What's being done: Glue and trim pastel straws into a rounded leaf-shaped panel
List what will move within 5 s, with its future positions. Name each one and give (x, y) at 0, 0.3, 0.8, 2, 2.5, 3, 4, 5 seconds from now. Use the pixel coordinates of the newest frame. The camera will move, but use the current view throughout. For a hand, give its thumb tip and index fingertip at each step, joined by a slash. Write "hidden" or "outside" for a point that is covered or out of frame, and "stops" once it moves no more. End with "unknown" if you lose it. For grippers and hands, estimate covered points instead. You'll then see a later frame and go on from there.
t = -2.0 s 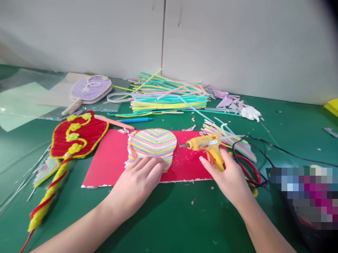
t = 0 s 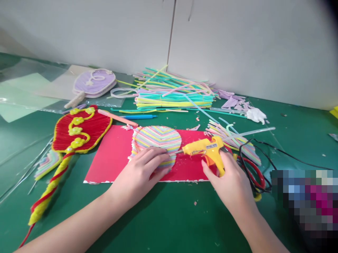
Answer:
yellow hot glue gun: (208, 149) (214, 145) (215, 144) (211, 149) (212, 149) (214, 148) (218, 147) (214, 146)
left hand: (166, 169)/(170, 160) (166, 171)/(171, 161) (159, 167)/(170, 161) (162, 165)/(171, 162) (161, 164)/(171, 159) (159, 164)/(170, 159) (158, 162)/(167, 156) (163, 166)/(168, 165)
right hand: (206, 162)/(215, 151) (209, 159)/(218, 150) (209, 158)/(217, 150) (209, 163)/(215, 152) (211, 163)/(216, 153) (213, 163)/(217, 154) (216, 162)/(221, 152) (191, 172)/(182, 155)

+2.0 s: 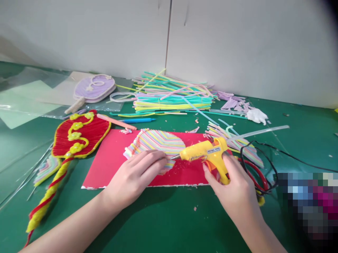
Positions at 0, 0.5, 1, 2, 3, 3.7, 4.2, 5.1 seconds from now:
left hand: (159, 170)/(168, 166) (158, 169)/(168, 163) (157, 169)/(167, 163) (156, 166)/(165, 160) (161, 171)/(166, 169) (169, 184)/(168, 169) (165, 171)/(168, 169) (164, 166)/(166, 169)
right hand: (208, 167)/(214, 155) (210, 167)/(215, 156) (213, 167)/(216, 157) (215, 165)/(220, 156) (190, 176)/(180, 159) (186, 179)/(175, 163) (187, 179)/(175, 167) (220, 153)/(222, 151)

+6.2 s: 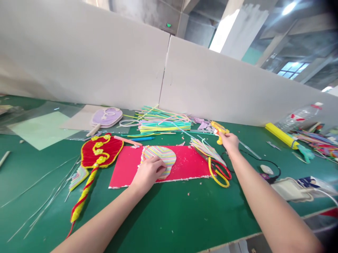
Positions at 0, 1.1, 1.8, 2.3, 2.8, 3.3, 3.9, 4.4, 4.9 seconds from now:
yellow hot glue gun: (220, 130) (215, 140) stops
left hand: (165, 167)/(166, 169) (166, 166)/(167, 170) (160, 162)/(162, 163) (164, 166)/(165, 169) (167, 168)/(166, 169) (168, 169)/(167, 171) stops
right hand: (219, 133)/(222, 137) (173, 167)/(172, 168) (177, 167)/(171, 167) (174, 168)/(172, 167) (174, 168)/(171, 166) (175, 168)/(171, 169) (174, 169)/(172, 170) stops

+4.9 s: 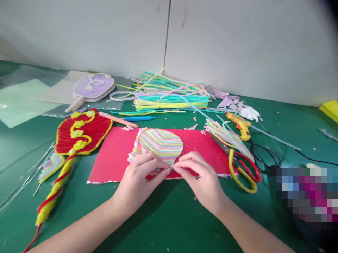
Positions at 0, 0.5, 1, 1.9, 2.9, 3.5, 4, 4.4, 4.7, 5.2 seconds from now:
left hand: (167, 169)/(168, 172) (171, 172)/(170, 179) (171, 170)/(171, 178) (168, 168)/(169, 176) (168, 163)/(171, 164) (170, 163)/(169, 162) (174, 170)/(171, 164) (172, 168)/(168, 164) stops
right hand: (177, 169)/(174, 171) (178, 170)/(175, 175) (176, 170)/(174, 171) (176, 167)/(174, 168) (173, 161)/(179, 162) (174, 167)/(175, 163) (177, 175)/(178, 167) (171, 166)/(179, 164) (172, 162)/(178, 164) (172, 164)/(177, 165)

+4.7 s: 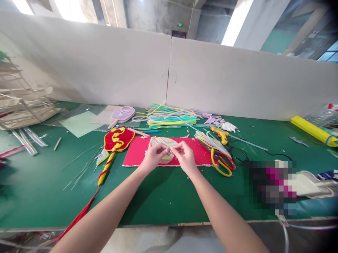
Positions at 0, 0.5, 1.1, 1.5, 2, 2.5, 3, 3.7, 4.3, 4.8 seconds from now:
pastel striped rounded panel: (163, 150) (163, 150) (163, 150) (163, 150) (163, 150) (163, 150) (163, 150) (165, 150) (167, 157) (180, 144)
scissors with red and yellow handles: (219, 157) (219, 157) (219, 157) (219, 157) (218, 157) (219, 158) (213, 163) (191, 146) (198, 145) (209, 144)
left hand: (171, 149)/(169, 152) (171, 150)/(169, 151) (172, 150)/(170, 151) (155, 138)/(155, 140) (132, 132)/(135, 136) (131, 133)/(129, 128) (138, 139)/(141, 132) (155, 148)/(153, 144) (175, 142)/(179, 137) (163, 120)/(166, 125)
right hand: (171, 147)/(175, 150) (171, 148)/(174, 151) (175, 145)/(174, 149) (190, 139)/(189, 143) (218, 158)/(219, 156) (219, 160)/(219, 159) (217, 168)/(220, 163) (186, 143)/(189, 148) (190, 140)/(186, 143) (196, 138)/(198, 137)

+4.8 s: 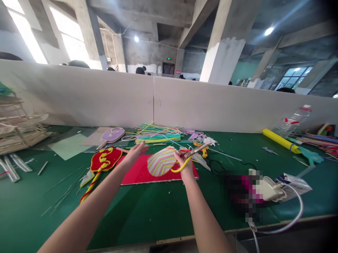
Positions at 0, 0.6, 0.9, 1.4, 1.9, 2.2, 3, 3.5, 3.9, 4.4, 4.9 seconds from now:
pastel striped rounded panel: (162, 161) (159, 147) (150, 135) (140, 130) (147, 133) (150, 137) (150, 138) (149, 137) (146, 137) stops
scissors with red and yellow handles: (186, 159) (183, 157) (172, 155) (164, 156) (166, 154) (167, 153) (167, 155) (166, 154) stops
left hand: (146, 140)/(150, 144) (157, 145)/(157, 143) (147, 132)/(148, 131) (138, 127)/(138, 127) (144, 130)/(143, 130) (149, 133)/(147, 133) (148, 133)/(148, 135) (147, 133)/(146, 134) (145, 132)/(145, 133) stops
right hand: (175, 154)/(178, 153) (176, 152)/(177, 160) (168, 155)/(173, 160) (160, 154)/(159, 161) unknown

